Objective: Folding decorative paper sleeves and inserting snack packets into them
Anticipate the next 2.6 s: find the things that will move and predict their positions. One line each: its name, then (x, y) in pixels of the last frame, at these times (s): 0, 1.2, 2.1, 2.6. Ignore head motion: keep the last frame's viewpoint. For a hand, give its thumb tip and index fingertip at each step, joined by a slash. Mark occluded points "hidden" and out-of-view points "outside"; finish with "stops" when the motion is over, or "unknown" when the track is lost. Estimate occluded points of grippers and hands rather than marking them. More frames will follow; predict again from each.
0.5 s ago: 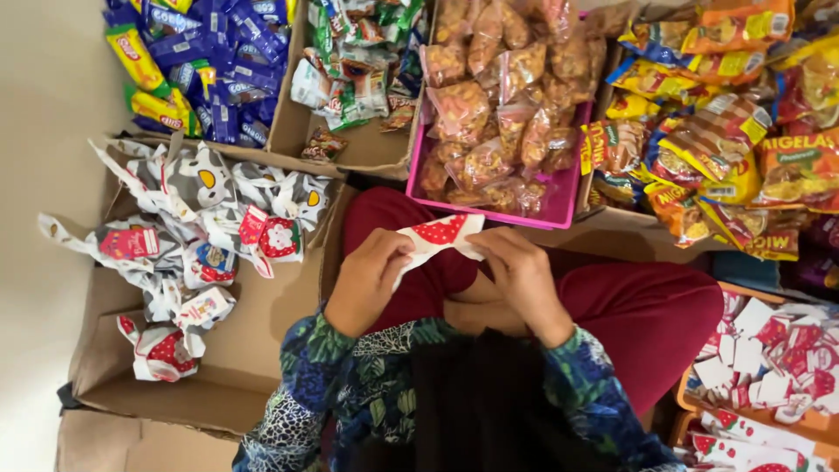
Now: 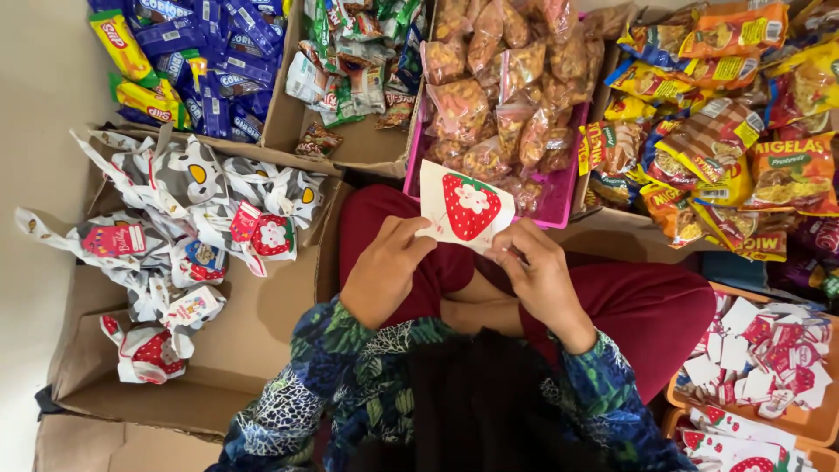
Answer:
white paper sleeve with red strawberry print: (467, 207) (445, 230) (460, 256) (461, 248)
left hand: (418, 251)/(434, 252) (432, 254)/(413, 256) (395, 245)/(397, 240) (445, 270)/(447, 259)
right hand: (485, 252)/(491, 254) (485, 247)/(487, 248) (518, 253)/(522, 248) (501, 249)/(499, 240)

